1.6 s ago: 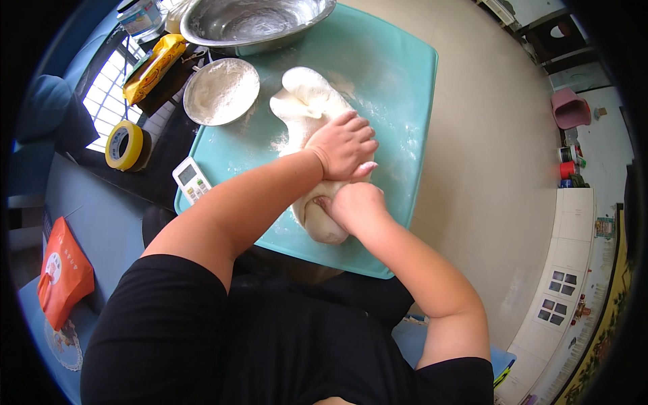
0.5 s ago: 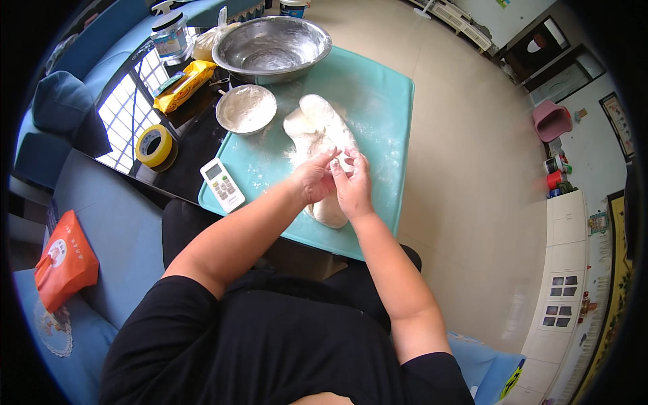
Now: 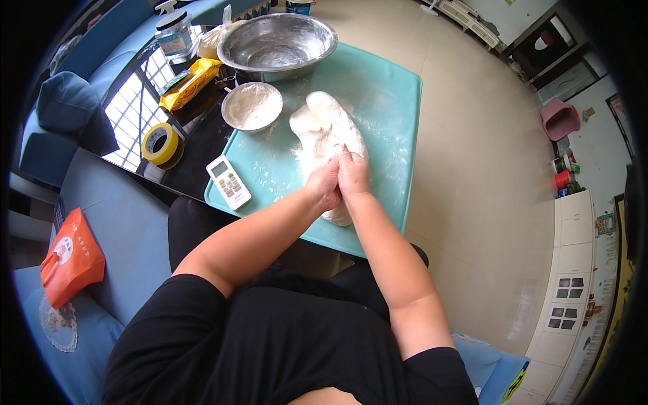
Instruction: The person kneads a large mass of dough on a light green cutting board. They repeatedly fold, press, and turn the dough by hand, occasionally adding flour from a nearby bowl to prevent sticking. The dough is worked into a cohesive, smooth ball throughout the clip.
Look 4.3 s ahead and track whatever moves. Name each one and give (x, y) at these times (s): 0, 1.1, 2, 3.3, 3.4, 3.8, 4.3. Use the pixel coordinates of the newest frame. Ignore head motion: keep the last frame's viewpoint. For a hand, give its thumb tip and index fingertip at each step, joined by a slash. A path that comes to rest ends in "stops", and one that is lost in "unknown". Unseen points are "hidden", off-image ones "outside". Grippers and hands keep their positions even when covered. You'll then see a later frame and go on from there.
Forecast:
large white mass of dough: (330, 146) (330, 146) (335, 152) (342, 139) (337, 144) (341, 175) (341, 144)
left hand: (340, 152)/(355, 159) (338, 157)/(335, 146) (330, 126)/(327, 123) (340, 118)/(335, 111) (340, 118)/(334, 112) (347, 196)/(346, 151) (334, 160)/(339, 126)
right hand: (340, 147)/(334, 158) (356, 153)/(358, 153) (362, 136)/(353, 132) (345, 113)/(356, 113) (345, 116)/(357, 113) (347, 204)/(361, 150) (348, 163)/(358, 125)

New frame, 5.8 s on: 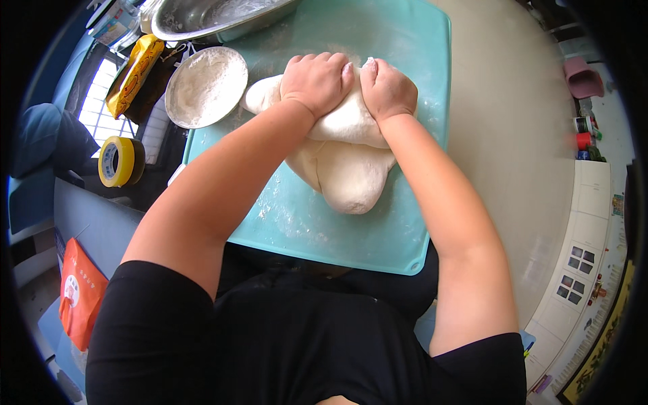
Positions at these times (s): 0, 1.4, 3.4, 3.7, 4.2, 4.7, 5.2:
large white mass of dough: (339, 132) (332, 117) (308, 176) (312, 173) (301, 177) (302, 181) (304, 184)
left hand: (346, 68)/(341, 65) (357, 76)/(343, 59) (332, 228)/(333, 199) (334, 222)/(335, 186) (262, 90)/(263, 87) (253, 69)/(255, 59) (278, 56)/(285, 49)
right hand: (368, 65)/(370, 73) (357, 108)/(368, 63) (305, 80)/(298, 68) (347, 102)/(330, 97) (335, 181)/(341, 150) (333, 187)/(342, 153) (330, 185)/(337, 152)

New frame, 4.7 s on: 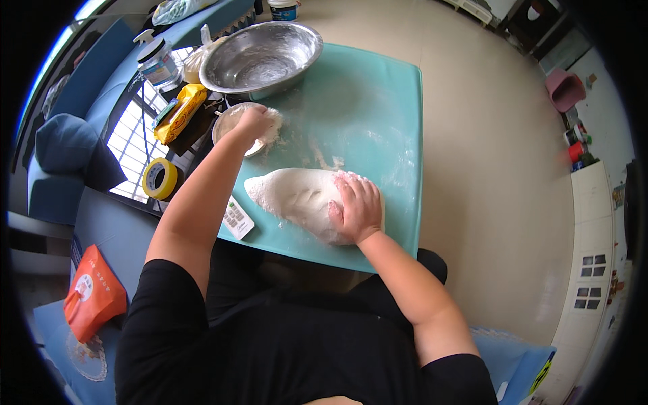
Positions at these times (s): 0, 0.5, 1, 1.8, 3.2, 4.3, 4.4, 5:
large white mass of dough: (310, 200) (311, 201) (309, 202) (311, 201) (323, 163) (330, 164) (329, 167) (331, 177)
left hand: (272, 123)/(273, 116) (291, 111)/(295, 107) (305, 116)/(296, 132) (246, 123)/(247, 121) (295, 156)/(291, 141) (317, 182)/(312, 174) (308, 183)/(303, 174) (261, 146)/(271, 151)
right hand: (332, 204)/(337, 178) (330, 202)/(334, 177) (331, 202)/(335, 178) (334, 201)/(339, 178) (341, 171)/(353, 147) (351, 176)/(342, 192) (343, 186)/(343, 201) (313, 119)/(332, 106)

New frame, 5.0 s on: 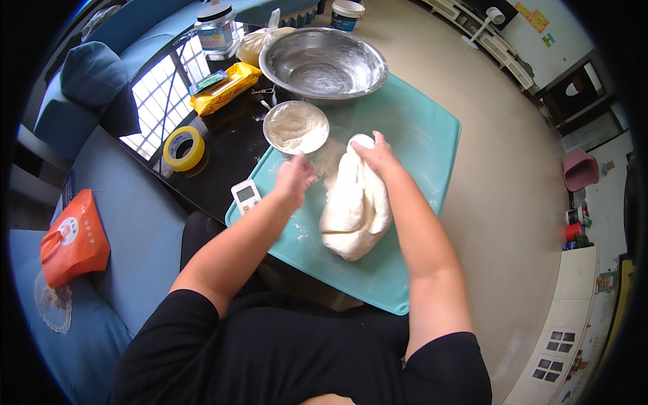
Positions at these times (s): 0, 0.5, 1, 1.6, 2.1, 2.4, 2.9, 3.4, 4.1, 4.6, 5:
large white mass of dough: (355, 202) (357, 225) (361, 204) (358, 212) (354, 214) (363, 198) (362, 215) (351, 212) (366, 199) (349, 226) (360, 195)
left hand: (301, 152)/(307, 159) (382, 175)/(378, 173) (369, 170)/(370, 153) (377, 194)/(370, 157) (362, 230)/(369, 190) (376, 169)/(378, 145) (367, 227)/(379, 172) (350, 231)/(366, 196) (362, 194)/(376, 163) (351, 245)/(360, 221) (380, 170)/(379, 158)
right hand: (358, 142)/(377, 135) (376, 212)/(395, 191) (367, 182)/(387, 154) (368, 213)/(401, 169) (349, 232)/(376, 193) (370, 177)/(394, 147) (374, 235)/(399, 184) (367, 228)/(379, 205) (390, 207)/(407, 177) (353, 244)/(367, 220) (382, 169)/(385, 160)

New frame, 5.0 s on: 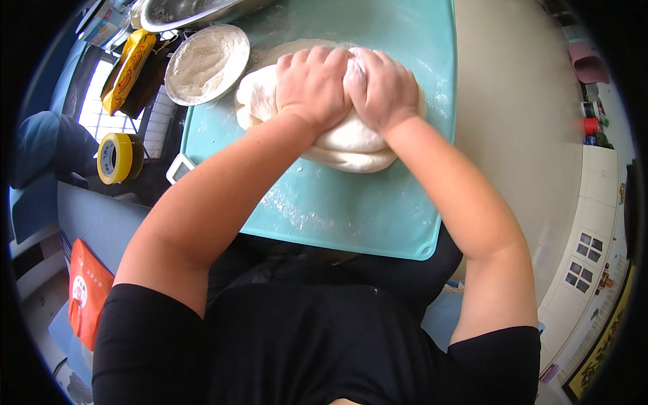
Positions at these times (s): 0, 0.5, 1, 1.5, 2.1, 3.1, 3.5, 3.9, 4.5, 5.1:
large white mass of dough: (332, 113) (342, 100) (334, 157) (341, 98) (325, 114) (329, 128) (345, 125) (346, 149) (329, 140) (339, 126)
left hand: (350, 71)/(346, 54) (352, 51)/(342, 45) (352, 182)/(349, 139) (369, 53)/(357, 44) (295, 133)/(276, 118) (390, 159)/(395, 116) (320, 93)/(307, 75) (307, 56)/(337, 72) (315, 92)/(311, 63) (329, 44)/(326, 47)
right hand: (352, 69)/(356, 55) (356, 45)/(365, 50) (350, 183)/(370, 139) (378, 51)/(384, 57) (350, 107)/(381, 114) (365, 87)/(368, 76) (349, 43)/(371, 42) (388, 85)/(383, 68) (324, 95)/(339, 55) (363, 66)/(377, 50)

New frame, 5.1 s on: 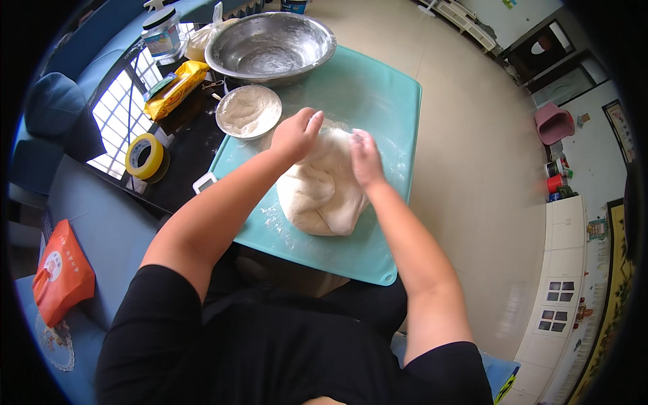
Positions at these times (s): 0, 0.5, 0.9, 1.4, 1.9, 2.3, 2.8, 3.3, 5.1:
large white mass of dough: (324, 180) (322, 209) (321, 178) (322, 191) (321, 199) (322, 175) (333, 197) (320, 184) (321, 163)
left hand: (326, 122)/(322, 124) (325, 238)/(337, 187) (324, 157)/(330, 126) (316, 194)/(337, 145) (324, 211)/(337, 172) (330, 150)/(331, 126) (337, 196)/(346, 162) (333, 190)/(332, 159) (346, 131)/(341, 130)
right hand: (346, 139)/(355, 129) (326, 238)/(342, 180) (332, 157)/(348, 127) (346, 198)/(360, 150) (333, 221)/(352, 172) (342, 153)/(354, 127) (359, 195)/(376, 167) (339, 187)/(354, 162) (355, 139)/(367, 127)

